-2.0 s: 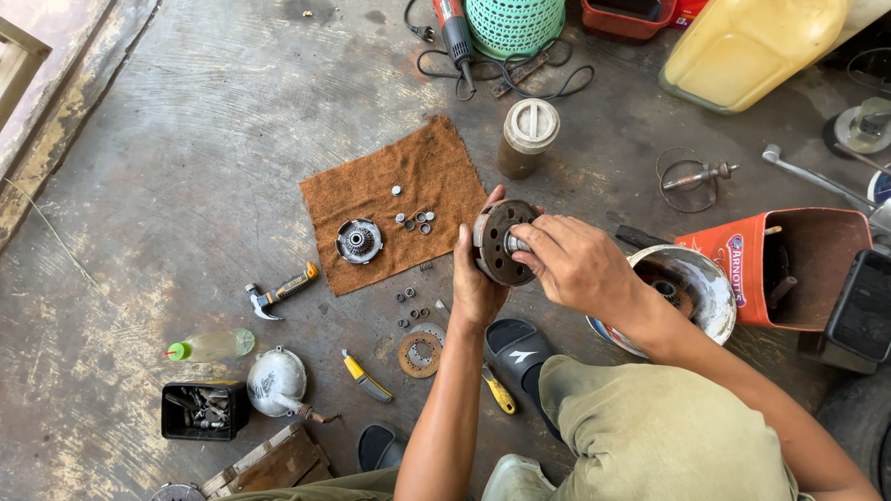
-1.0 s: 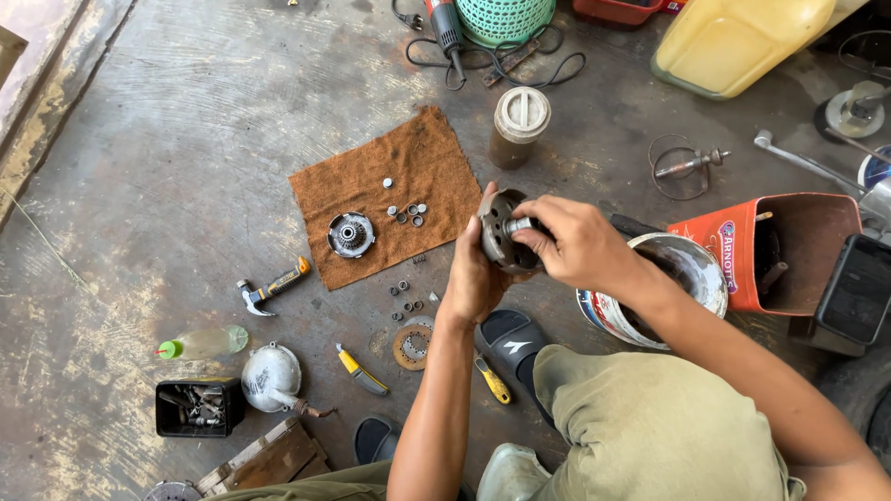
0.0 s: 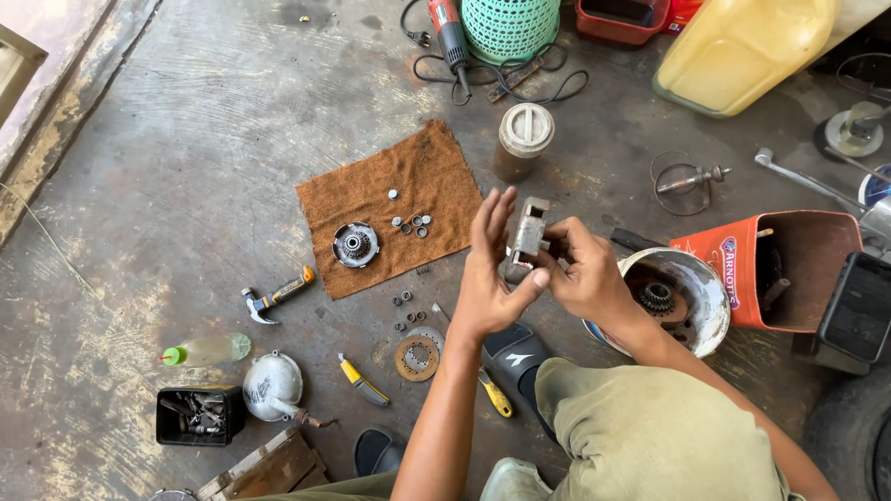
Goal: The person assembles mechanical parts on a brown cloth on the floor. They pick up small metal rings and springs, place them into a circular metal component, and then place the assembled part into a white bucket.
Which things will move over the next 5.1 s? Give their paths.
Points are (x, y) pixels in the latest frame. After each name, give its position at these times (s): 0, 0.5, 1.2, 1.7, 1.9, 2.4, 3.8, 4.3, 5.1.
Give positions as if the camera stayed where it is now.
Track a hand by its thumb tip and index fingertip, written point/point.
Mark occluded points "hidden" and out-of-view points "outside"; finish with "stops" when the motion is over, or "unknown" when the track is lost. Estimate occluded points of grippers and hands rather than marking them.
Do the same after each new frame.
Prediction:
round metal clutch housing with holes: (528, 239) (521, 239) (520, 239) (521, 238) (522, 238) (522, 239) (524, 246) (527, 252) (560, 248)
left hand: (550, 275)/(497, 190) (550, 269)/(517, 194) (551, 272)/(514, 193) (554, 271)/(517, 193) (554, 271)/(517, 193) (554, 271)/(516, 193) (561, 288)/(522, 202) (575, 307)/(525, 214) (582, 310)/(521, 206)
right hand: (531, 252)/(541, 243) (530, 252)/(535, 239) (531, 254)/(537, 242) (530, 250)/(536, 239) (530, 251)/(535, 238) (528, 252)/(534, 239) (531, 259)/(537, 244) (535, 266)/(540, 246) (557, 250)/(557, 235)

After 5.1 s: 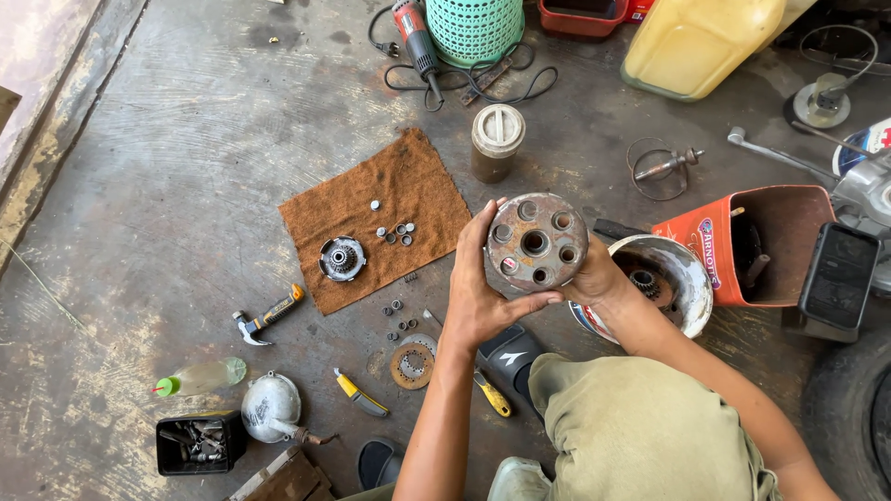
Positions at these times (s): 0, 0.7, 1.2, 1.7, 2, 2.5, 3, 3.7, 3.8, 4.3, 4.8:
round metal clutch housing with holes: (536, 242) (531, 246) (517, 242) (500, 242) (496, 242) (498, 240) (497, 240) (488, 251) (483, 255) (484, 262) (533, 242)
left hand: (562, 301)/(492, 204) (561, 304)/(489, 209) (555, 302)/(474, 190) (539, 290)/(481, 197) (538, 289)/(477, 198) (538, 286)/(477, 198) (539, 292)/(477, 198) (514, 302)/(478, 201) (493, 305)/(480, 200) (439, 295)/(485, 214) (471, 234)/(521, 220)
right hand: (536, 244)/(534, 229) (543, 245)/(536, 231) (529, 244)/(518, 230) (504, 248)/(495, 233) (504, 249)/(493, 236) (503, 247)/(492, 237) (503, 248)/(494, 237) (509, 267)/(497, 241) (512, 272)/(498, 243) (505, 279)/(491, 250) (532, 293)/(528, 182)

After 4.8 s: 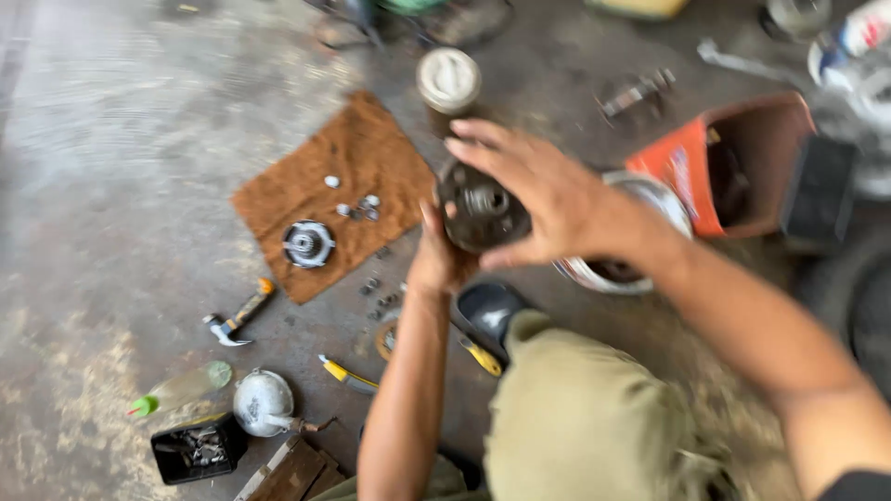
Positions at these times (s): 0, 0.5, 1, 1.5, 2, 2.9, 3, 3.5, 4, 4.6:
round metal clutch housing with holes: (484, 206) (634, 202) (615, 236) (611, 236) (598, 232) (598, 225) (601, 225) (607, 230) (613, 234) (613, 234)
left hand: (423, 206)/(476, 182) (574, 166)/(585, 166) (550, 182)/(554, 181) (541, 192)/(545, 190) (537, 195)/(541, 195) (536, 197)/(541, 198) (531, 197)/(538, 198) (465, 235)/(501, 255) (459, 220)/(478, 221) (472, 220)/(488, 220)
right hand: (486, 262)/(459, 145) (631, 242)/(640, 191) (617, 260)/(625, 226) (621, 260)/(621, 222) (614, 251)/(615, 208) (607, 247)/(621, 203) (609, 247)/(624, 201) (554, 231)/(550, 203) (498, 253)/(490, 239) (616, 213)/(615, 202)

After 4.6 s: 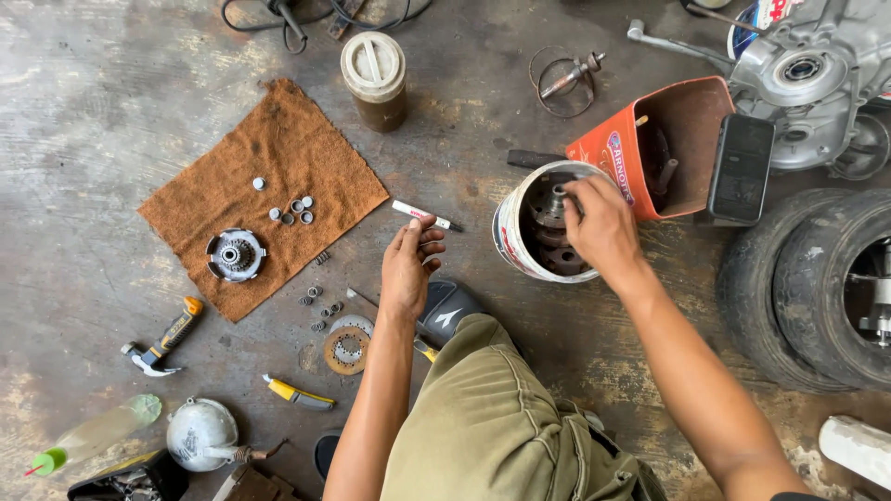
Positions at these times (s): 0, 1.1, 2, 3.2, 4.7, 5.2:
translucent plastic jar: (377, 90) (377, 90) (377, 90) (349, 162) (376, 163) (375, 175)
round white jar lid: (373, 64) (373, 64) hidden (329, 149) (445, 169) hidden
pile of assorted springs and washers: hidden hidden hidden hidden (359, 146) (363, 164)
left hand: (415, 222)/(432, 218) (295, 273)/(381, 218) (324, 309)/(335, 315) (370, 165)/(319, 145) (401, 199)/(353, 147) (404, 197)/(340, 147)
right hand: (564, 199)/(562, 188) (354, 315)/(311, 284) (262, 207)/(246, 182) (344, 179)/(309, 124) (463, 178)/(422, 145) (411, 198)/(373, 146)

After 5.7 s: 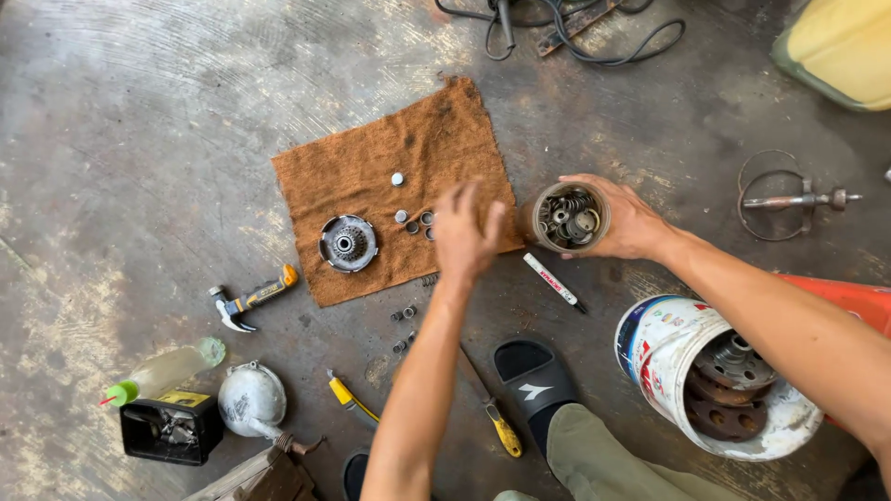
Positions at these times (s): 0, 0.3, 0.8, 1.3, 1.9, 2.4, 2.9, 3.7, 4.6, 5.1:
translucent plastic jar: (561, 218) (562, 221) (567, 221) (586, 216) stops
bunch of small metal rings and caps: (416, 224) (425, 221) (415, 226) (409, 235) (414, 254) (418, 271) (397, 290) (364, 322) (364, 337) (363, 346)
small silver metal cap: (397, 178) (397, 178) (397, 178) (397, 178) (431, 167) hidden hidden hidden hidden hidden
pile of assorted springs and washers: (569, 218) (570, 221) (575, 220) (591, 213) stops
left hand: (502, 208)/(481, 180) (448, 227)/(437, 216) (432, 237)/(427, 220) (424, 246)/(419, 232) (434, 257)/(434, 243) (426, 274)/(415, 256) (425, 294)/(422, 280) (370, 325)/(361, 316) (376, 302)/(370, 291) (647, 274)/(600, 167)
right hand: (565, 262)/(565, 180) (566, 268)/(563, 183) (578, 264)/(569, 182) (469, 162)/(457, 142) (447, 183)/(437, 181) (454, 262)/(450, 258) (418, 212)/(413, 211) (455, 284)/(449, 279) (397, 300)/(387, 268) (688, 213)/(638, 149)

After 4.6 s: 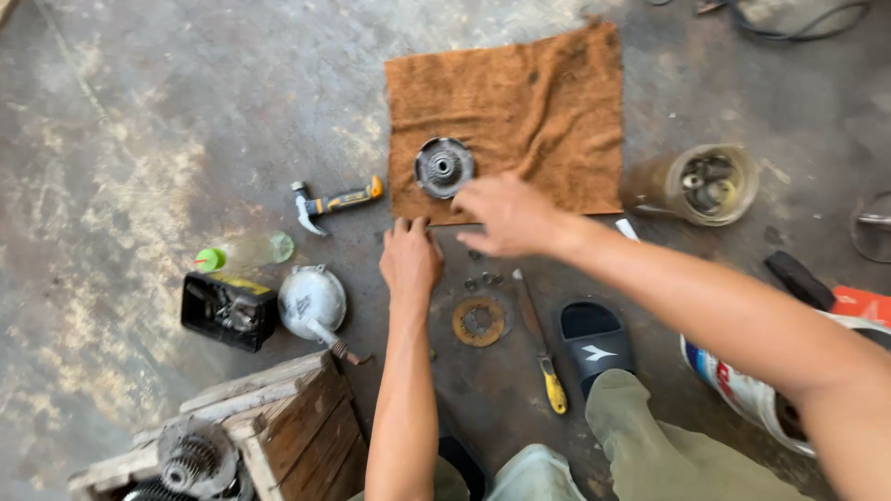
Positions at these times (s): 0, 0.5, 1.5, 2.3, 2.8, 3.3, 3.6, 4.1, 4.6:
translucent plastic jar: (693, 185) (693, 185) (583, 135) (599, 129) (610, 129) (621, 125) (631, 125) (627, 118) (634, 97)
pile of assorted springs and washers: (709, 184) (709, 184) (538, 134) (543, 125) (548, 130) (552, 131) (555, 134) (555, 133) (544, 131)
left hand: (433, 236)/(427, 223) (740, 259)/(730, 136) (502, 132)/(517, 109) (537, 156)/(527, 110) (530, 164)/(530, 117) (547, 175)/(535, 115) (540, 175)/(533, 115) (541, 156)/(548, 129) (528, 153)/(530, 132)
right hand: (462, 237)/(457, 202) (789, 206)/(759, 127) (594, 177)/(582, 105) (612, 168)/(602, 103) (620, 169)/(607, 99) (627, 166)/(609, 94) (631, 164)/(600, 94) (633, 161)/(591, 87) (640, 146)/(583, 83)

